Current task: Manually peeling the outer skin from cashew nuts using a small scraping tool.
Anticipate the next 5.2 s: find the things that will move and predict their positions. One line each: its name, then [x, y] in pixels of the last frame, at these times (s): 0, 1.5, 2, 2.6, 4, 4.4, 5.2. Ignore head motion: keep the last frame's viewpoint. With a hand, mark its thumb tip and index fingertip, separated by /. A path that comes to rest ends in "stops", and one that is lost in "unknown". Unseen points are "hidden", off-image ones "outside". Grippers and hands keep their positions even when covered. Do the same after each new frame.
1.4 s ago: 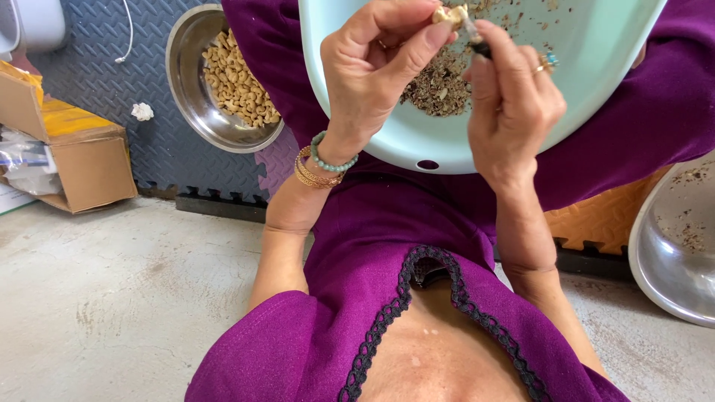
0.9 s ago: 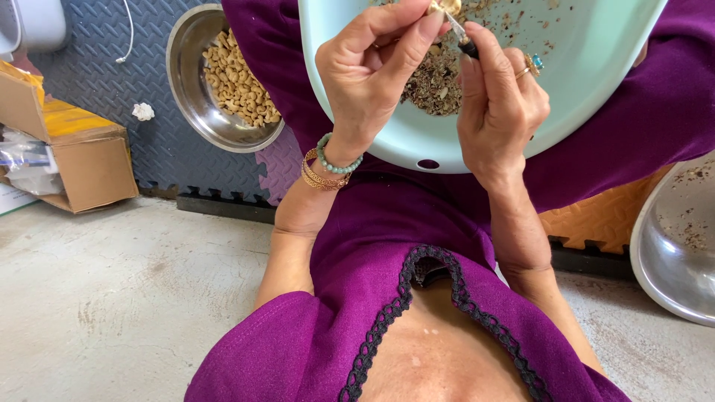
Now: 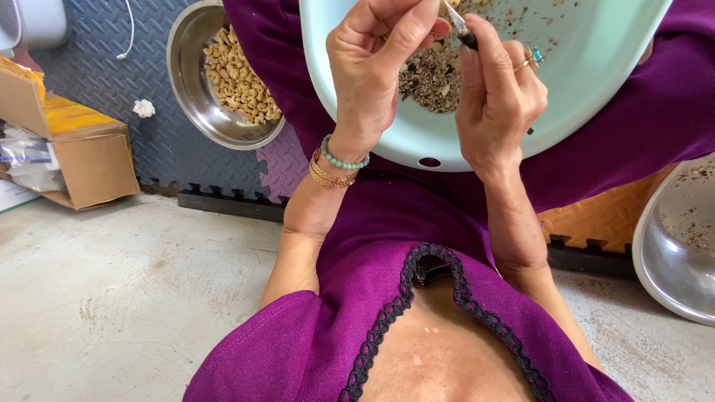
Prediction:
small black-handled scraping knife: [467, 38] [468, 39] [461, 48] [479, 32] [458, 63] [456, 65] [451, 63]
cashew nut: [449, 3] [446, 23] [435, 17] [433, 31] [434, 38] [432, 41] [427, 43]
left hand: [430, 15]/[425, 1] [445, 42]/[445, 9] [433, 41]/[424, 10] [430, 52]/[429, 21] [436, 61]/[441, 23] [432, 64]/[434, 24] [425, 62]/[435, 25]
right hand: [469, 48]/[475, 21] [467, 48]/[456, 22] [461, 53]/[458, 33] [477, 40]/[481, 12] [459, 68]/[451, 53] [455, 69]/[452, 52] [454, 67]/[454, 43]

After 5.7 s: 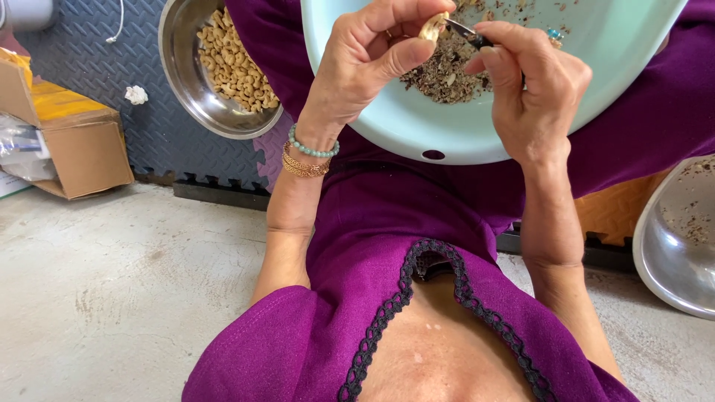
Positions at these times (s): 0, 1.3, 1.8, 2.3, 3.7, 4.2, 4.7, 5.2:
small black-handled scraping knife: [479, 41] [489, 43] [477, 42] [482, 47] [457, 49] [454, 48] [468, 46] [460, 47]
left hand: [431, 48]/[445, 7] [438, 48]/[457, 5] [439, 48]/[453, 8] [440, 48]/[449, 3] [434, 55]/[437, 15] stops
right hand: [493, 43]/[484, 29] [492, 51]/[494, 27] [479, 52]/[482, 30] [479, 52]/[484, 32] [463, 53]/[466, 35] [461, 47]/[466, 33] [472, 53]/[480, 27] [461, 54]/[473, 29]

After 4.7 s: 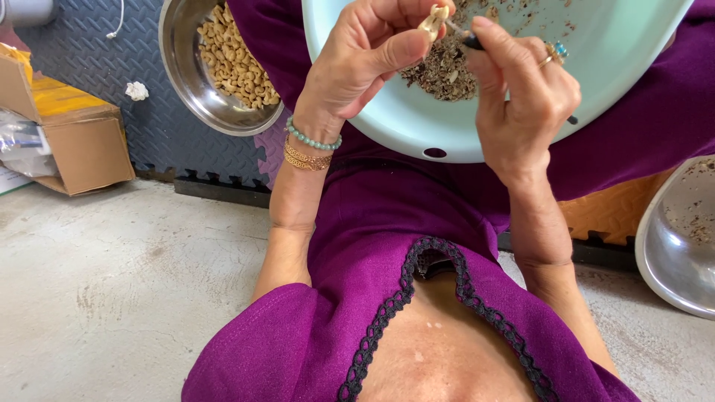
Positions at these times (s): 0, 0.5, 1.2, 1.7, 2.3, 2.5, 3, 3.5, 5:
small black-handled scraping knife: [471, 41] [463, 43] [463, 55] [474, 59] [474, 63] [475, 62] [472, 59] [475, 46] [593, 84]
cashew nut: [432, 22] [432, 30] [436, 33] [438, 35] [430, 37] [434, 35] [438, 32] [433, 35] hidden
left hand: [422, 42]/[440, 7] [439, 54]/[439, 11] [441, 63]/[444, 15] [438, 61]/[444, 13] [426, 57]/[437, 19] [424, 52]/[442, 16] [431, 53]/[437, 13] [420, 51]/[432, 16] unknown
right hand: [475, 49]/[484, 22] [464, 50]/[477, 25] [467, 57]/[476, 37] [474, 64]/[480, 44] [471, 68]/[478, 47] [473, 67]/[481, 46] [472, 64]/[480, 45] [477, 48]/[489, 32] outside

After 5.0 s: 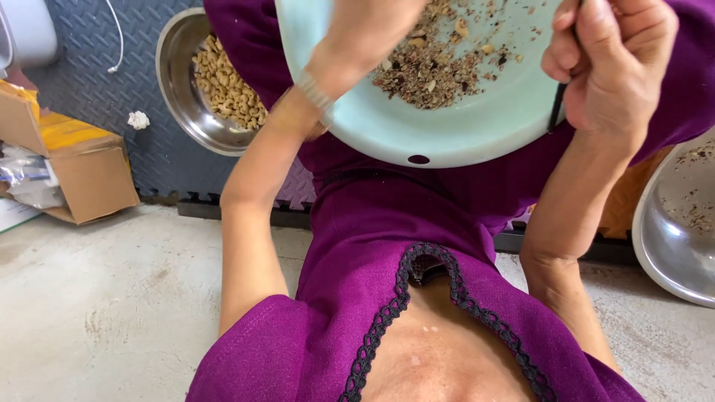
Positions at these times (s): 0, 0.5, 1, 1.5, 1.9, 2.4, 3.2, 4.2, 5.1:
small black-handled scraping knife: [562, 84] [562, 82] [567, 71] [513, 27] [521, 46] [499, 51] [481, 41] [472, 55] [458, 43]
cashew nut: hidden hidden hidden [487, 12] [483, 9] [477, 12] [459, 22] [444, 23] [434, 28]
right hand: outside/[574, 4] outside outside [521, 38]/[512, 12] [521, 54]/[525, 21] [502, 57]/[510, 33] [488, 45]/[496, 26] [480, 61]/[480, 39] [473, 42]/[470, 27]

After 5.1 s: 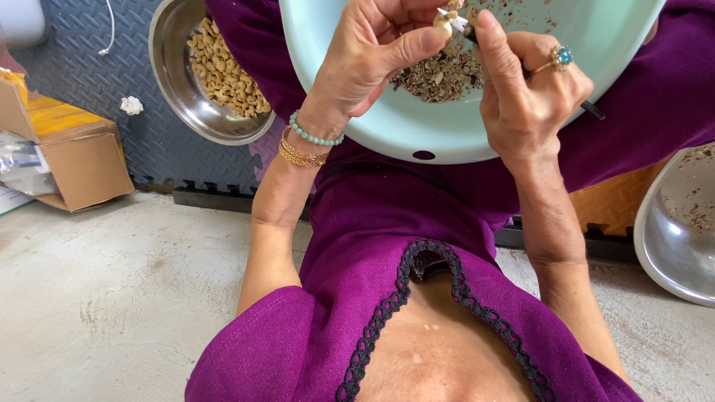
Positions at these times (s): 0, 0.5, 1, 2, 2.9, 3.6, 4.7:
small black-handled scraping knife: [471, 35] [492, 28] [473, 46] [471, 30] [481, 45] [476, 54] [468, 46]
left hand: [443, 38]/[452, 5] [433, 29]/[443, 3] [431, 32]/[444, 9] [425, 32]/[434, 5] [439, 38]/[437, 11] [434, 48]/[438, 11] [431, 46]/[430, 13]
right hand: [487, 34]/[486, 18] [503, 36]/[494, 12] [480, 52]/[484, 25] [490, 24]/[488, 13] [480, 48]/[491, 24] [482, 58]/[483, 38] [474, 48]/[477, 28]

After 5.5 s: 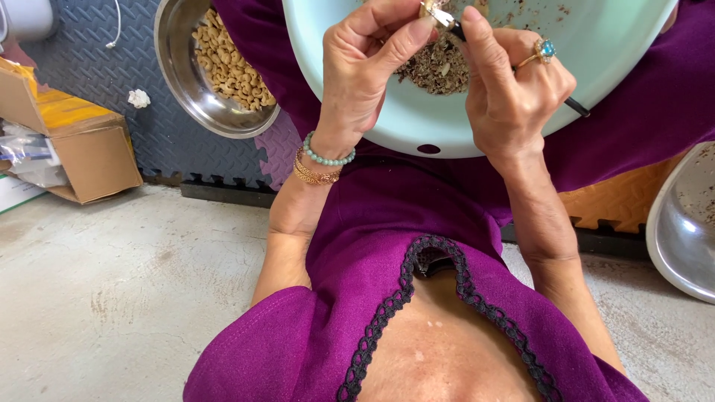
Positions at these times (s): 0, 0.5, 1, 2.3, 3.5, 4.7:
small black-handled scraping knife: [457, 30] [480, 19] [467, 31] [460, 32] [499, 8] [463, 22]
left hand: [426, 30]/[422, 4] [422, 26]/outside [417, 23]/outside [416, 29]/[425, 3] [434, 31]/[433, 2] [415, 18]/[421, 0]
right hand: [471, 30]/[472, 13] [492, 29]/[482, 7] [473, 39]/[475, 16] [467, 35]/[474, 13] [496, 18]/outside [469, 23]/[477, 8]

